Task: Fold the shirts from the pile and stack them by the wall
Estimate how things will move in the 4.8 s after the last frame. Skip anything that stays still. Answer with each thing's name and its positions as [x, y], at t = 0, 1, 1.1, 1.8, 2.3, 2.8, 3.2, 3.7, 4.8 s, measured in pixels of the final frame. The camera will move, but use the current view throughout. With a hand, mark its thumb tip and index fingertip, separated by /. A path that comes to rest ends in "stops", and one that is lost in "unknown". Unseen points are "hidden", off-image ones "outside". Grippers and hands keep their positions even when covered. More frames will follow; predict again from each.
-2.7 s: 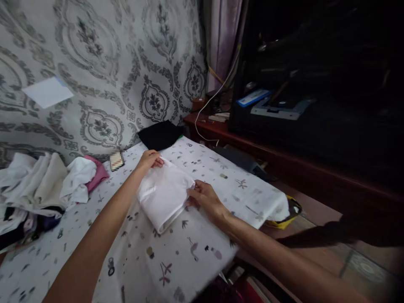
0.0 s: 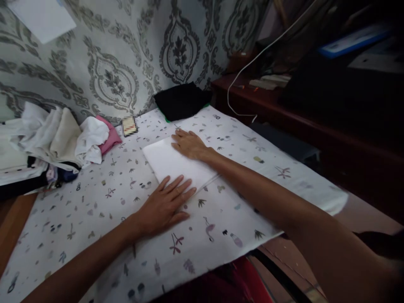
folded white shirt: [177, 167] [186, 171] [187, 171] [177, 169] [184, 101] [182, 100] [182, 95] [179, 97] [179, 97]
pink smiley T-shirt: [111, 136] [111, 136] [111, 136] [111, 136] [111, 136] [111, 136] [111, 136] [111, 136] [94, 147]
crumpled white garment: [92, 139] [92, 139] [92, 139] [92, 139] [92, 139] [92, 139] [92, 139] [92, 139] [62, 139]
left hand: [190, 216]/[199, 191] [147, 156]/[149, 156] [153, 164]/[156, 164] [148, 171]/[146, 169] [156, 97]/[151, 94] [161, 99]/[156, 95] [154, 131]/[152, 124] [112, 158]/[116, 151] [61, 140]/[71, 133]
right hand: [173, 143]/[173, 139] [170, 145]/[164, 136] [170, 146]/[163, 136] [192, 142]/[194, 143] [210, 84]/[206, 86] [204, 90]/[201, 90] [188, 105]/[187, 103] [146, 170]/[142, 169] [88, 147]/[97, 147]

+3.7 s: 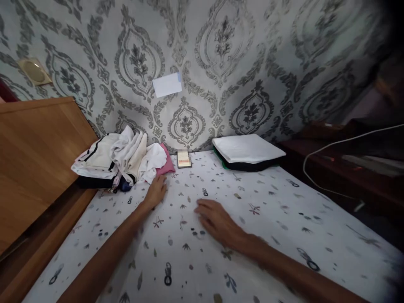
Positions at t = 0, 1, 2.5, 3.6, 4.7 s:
pink smiley T-shirt: [167, 162] [153, 168] [172, 217] [194, 218] [178, 238]
crumpled white garment: [151, 161] [137, 155] [151, 160] [150, 165] [150, 165]
left hand: [165, 184]/[169, 178] [134, 155]/[141, 152] [149, 160]/[141, 148] [172, 196]/[168, 195] [153, 225]/[153, 212]
right hand: [202, 216]/[194, 212] [150, 168]/[155, 169] [183, 217]/[181, 222] [203, 258]/[195, 238] [135, 292]/[127, 290]

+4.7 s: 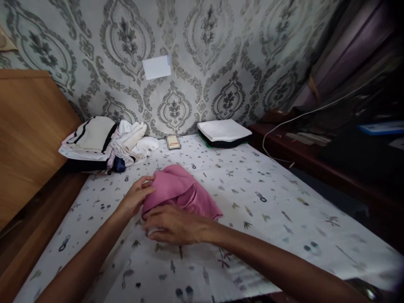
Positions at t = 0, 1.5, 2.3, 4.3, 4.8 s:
pink smiley T-shirt: [179, 194] [169, 212] [184, 189] [190, 216] [197, 210]
left hand: [159, 186]/[155, 179] [146, 202]/[149, 195] [131, 168]/[126, 167] [135, 188]/[140, 186] [139, 180]/[136, 183]
right hand: [152, 228]/[145, 229] [159, 174]/[169, 180] unknown

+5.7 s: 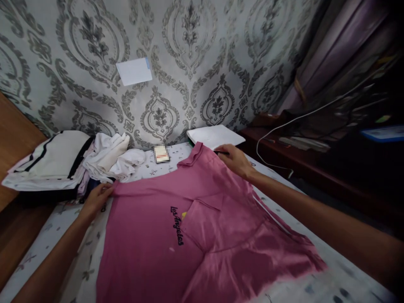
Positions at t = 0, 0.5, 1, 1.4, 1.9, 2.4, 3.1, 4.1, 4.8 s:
pink smiley T-shirt: [193, 231] [187, 244] [193, 245] [191, 245] [187, 239] [184, 240] [184, 239] [191, 236] [189, 228]
left hand: [117, 187]/[113, 188] [113, 227]/[106, 218] [95, 272]/[100, 260] [99, 271]/[102, 261] [113, 196]/[108, 201] [112, 199]/[105, 203] [107, 198]/[104, 206] [194, 162]/[189, 158] [187, 149]/[187, 151]
right hand: [219, 154]/[214, 151] [234, 224]/[227, 207] outside outside [254, 216]/[261, 206] [268, 219]/[272, 220] [258, 185]/[254, 186] [219, 190]/[214, 179] [218, 189]/[216, 177]

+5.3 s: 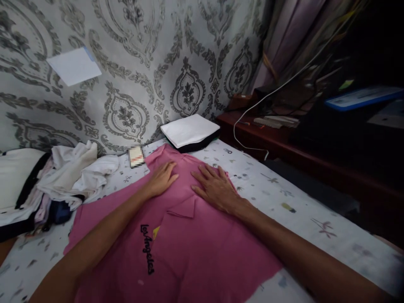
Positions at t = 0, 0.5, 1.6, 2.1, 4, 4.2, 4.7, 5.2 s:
pink smiley T-shirt: [167, 238] [163, 239] [175, 261] [170, 276] outside outside outside [147, 295]
left hand: [175, 171]/[175, 162] [173, 172]/[173, 165] outside outside outside outside outside outside
right hand: [192, 186]/[191, 172] [198, 183]/[199, 167] [268, 213]/[266, 213] [260, 285]/[247, 261] outside outside outside outside

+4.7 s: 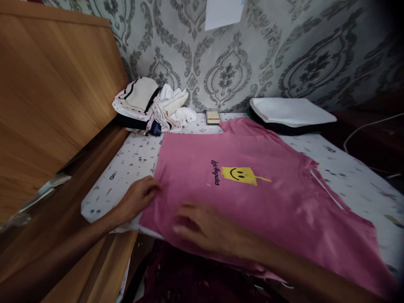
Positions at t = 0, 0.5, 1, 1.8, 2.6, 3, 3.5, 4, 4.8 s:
pink smiley T-shirt: [240, 185] [235, 183] [237, 183] [225, 182] [227, 183] [233, 186] [234, 189] [231, 183] [241, 182]
left hand: [155, 190]/[163, 191] [167, 184]/[169, 186] [173, 148]/[169, 154] [163, 157]/[160, 156] [163, 154]/[160, 152] [166, 162]/[161, 152] [160, 197]/[156, 178] [146, 230]/[145, 204] [265, 222]/[273, 200]
right hand: [174, 225]/[174, 227] [167, 173]/[166, 168] [164, 173]/[160, 163] [171, 135]/[170, 135] [171, 135]/[164, 128] [162, 162]/[158, 154] [157, 169]/[156, 154] [159, 171]/[156, 159] outside

